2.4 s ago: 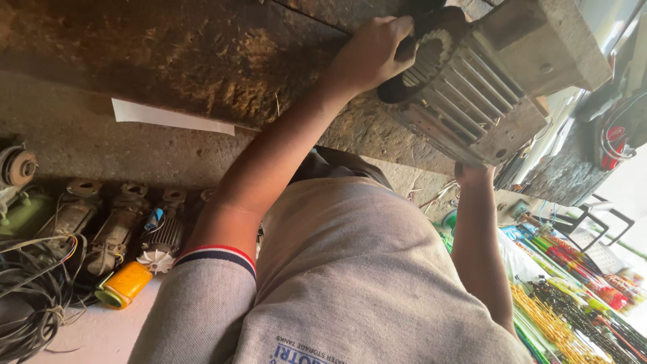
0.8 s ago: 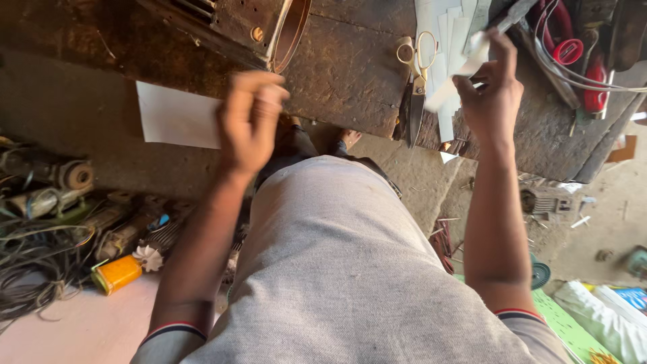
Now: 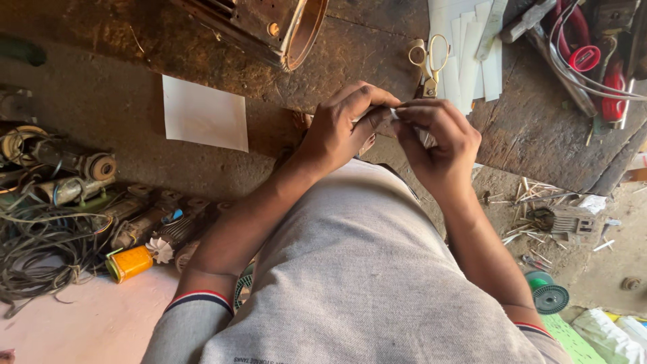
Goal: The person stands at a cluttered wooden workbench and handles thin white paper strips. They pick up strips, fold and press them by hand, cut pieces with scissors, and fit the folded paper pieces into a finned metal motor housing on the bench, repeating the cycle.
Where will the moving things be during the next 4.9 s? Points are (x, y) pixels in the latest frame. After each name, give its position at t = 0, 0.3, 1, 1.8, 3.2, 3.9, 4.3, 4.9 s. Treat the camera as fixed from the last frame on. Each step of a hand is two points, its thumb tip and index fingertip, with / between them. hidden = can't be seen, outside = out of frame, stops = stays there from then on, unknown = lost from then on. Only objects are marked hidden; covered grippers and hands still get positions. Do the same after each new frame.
brass-handled scissors: (431, 83) (431, 83) (431, 83) (431, 83) (431, 83) (414, 92) (408, 93) (424, 115)
white paper strip: (393, 114) (380, 111) (383, 105) (391, 114) (396, 114) (357, 56) (356, 57) (384, 117)
left hand: (386, 115)/(391, 102) (376, 110)/(384, 98) (380, 106)/(376, 100) (384, 124)/(390, 105) (392, 106)/(392, 101) (373, 107)/(388, 87) (378, 106)/(382, 98) (366, 164)/(362, 161)
right hand: (400, 122)/(405, 115) (387, 123)/(390, 112) (387, 113)/(392, 105) (405, 113)/(414, 108) (404, 115)/(407, 110) (404, 94)/(414, 88) (409, 94)/(415, 84) (401, 94)/(404, 92)

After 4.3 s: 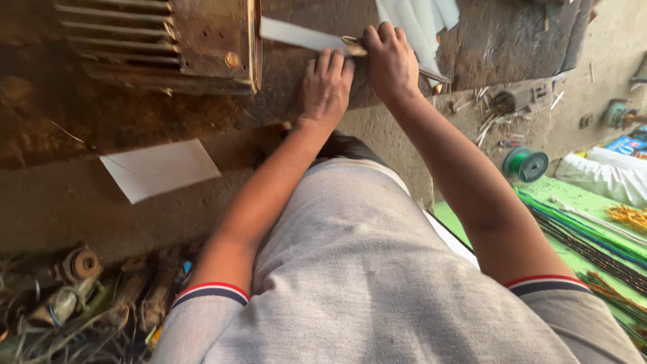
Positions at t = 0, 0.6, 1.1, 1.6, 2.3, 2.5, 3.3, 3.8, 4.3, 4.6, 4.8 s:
brass-handled scissors: (366, 49) (402, 66) (404, 65) (371, 45) (387, 22) (398, 25) (398, 35) stops
white paper strip: (301, 35) (370, 87) (382, 42) (311, 29) (303, 25) (295, 28) (260, 44) (249, 42) (256, 42) (260, 42) hidden
left hand: (345, 75)/(345, 65) (375, 141)/(370, 139) (381, 38)/(372, 36) (343, 73)/(352, 49) (345, 60)/(355, 53) (353, 25)/(359, 15) (202, 66)/(184, 47) (207, 124)/(189, 114) (195, 130)/(176, 121) (182, 135)/(167, 128) (192, 130)/(176, 123)
right hand: (368, 49)/(370, 36) (374, 56)/(374, 52) (375, 55)/(384, 45) (363, 45)/(375, 39) (376, 18)/(391, 17) (389, 24)/outside (252, 47)/(247, 31) (244, 47)/(239, 33) (249, 48)/(249, 39) (269, 48)/(268, 40) (253, 50)/(247, 35)

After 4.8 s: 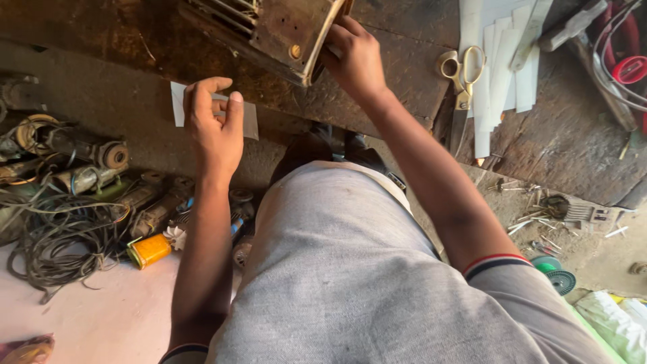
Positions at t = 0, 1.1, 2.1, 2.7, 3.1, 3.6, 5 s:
white paper strip: hidden hidden hidden hidden hidden (495, 70) (368, 168)
left hand: (236, 97)/(226, 84) outside outside (239, 23)/outside (155, 5)/outside (239, 91)/(251, 84) (376, 146)/(373, 139)
right hand: (323, 52)/(324, 37) (393, 89)/(398, 81) (381, 84)/(392, 70) (411, 102)/(403, 93) (476, 94)/(491, 89) (494, 94)/(509, 95) (381, 167)/(397, 155)

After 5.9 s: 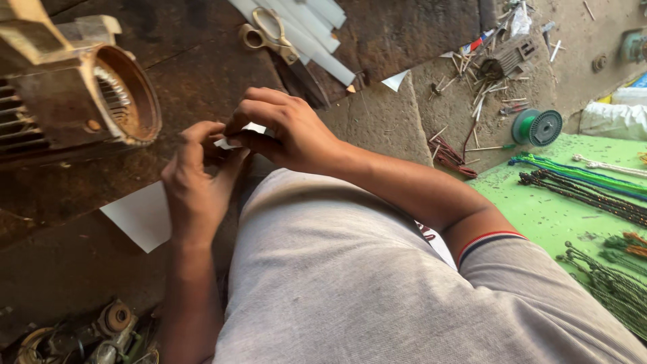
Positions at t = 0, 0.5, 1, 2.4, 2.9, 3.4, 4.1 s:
white paper strip: (239, 136) (233, 154) (196, 168) (240, 137) (182, 92) (218, 67) (221, 62)
left hand: (242, 150)/(212, 130) (227, 142)/(216, 122) (210, 150)/(204, 143) (236, 119)/(235, 114) (254, 67)/(248, 63) (265, 99)/(262, 74) (268, 103)/(265, 76)
right hand: (235, 142)/(235, 129) (236, 136)/(230, 115) (225, 169)/(211, 154) (254, 123)/(260, 121) (282, 80)/(287, 57) (290, 54)/(292, 41) (282, 68)/(285, 54)

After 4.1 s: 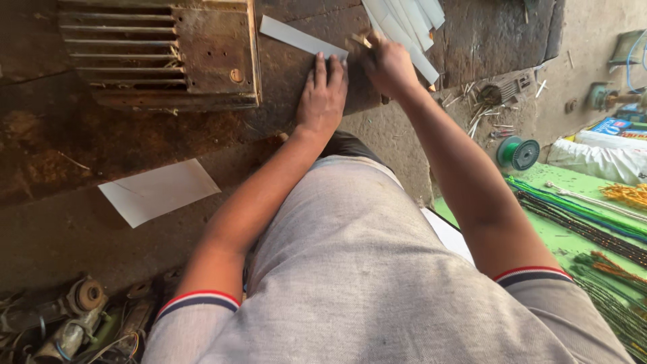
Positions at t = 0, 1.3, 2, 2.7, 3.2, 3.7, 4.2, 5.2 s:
brass-handled scissors: (366, 47) (403, 74) (398, 55) (361, 67) (372, 21) (394, 28) stops
white paper strip: (303, 39) (353, 64) (291, 62) (299, 48) (282, 48) (330, 51) (255, 63) (258, 63)
left hand: (337, 88)/(342, 61) (354, 80)/(346, 70) (355, 24)/(351, 28) (332, 85)/(338, 70) (334, 62)/(345, 57) (312, 46)/(311, 36) (243, 142)/(227, 133) (236, 153)/(225, 147)
right hand: (360, 56)/(364, 44) (362, 66)/(361, 59) (382, 45)/(390, 42) (363, 67)/(358, 57) (370, 26)/(381, 15) (324, 62)/(324, 30) (246, 65)/(241, 52) (240, 67)/(240, 59)

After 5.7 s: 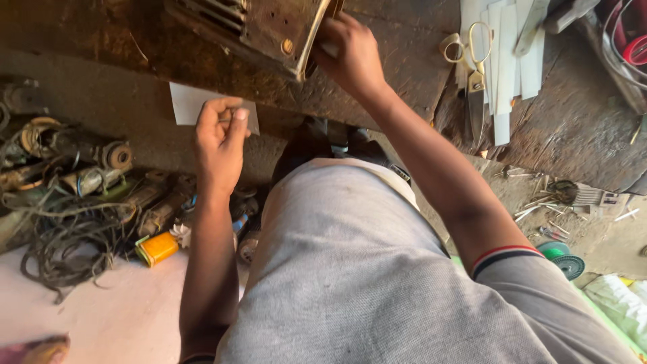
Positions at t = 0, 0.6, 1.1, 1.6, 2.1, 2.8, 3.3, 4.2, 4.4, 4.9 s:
left hand: (240, 114)/(237, 105) (200, 89)/(199, 83) (190, 2)/outside outside outside outside outside outside outside/(233, 0) (202, 19)/(220, 13)
right hand: (315, 49)/(316, 39) (326, 51)/(326, 36) (379, 73)/(385, 62) (336, 66)/(351, 43) (398, 90)/(402, 79) (370, 70)/(380, 55) (397, 83)/(402, 73) (404, 90)/(411, 81) (412, 84)/(416, 75) (373, 73)/(374, 66)

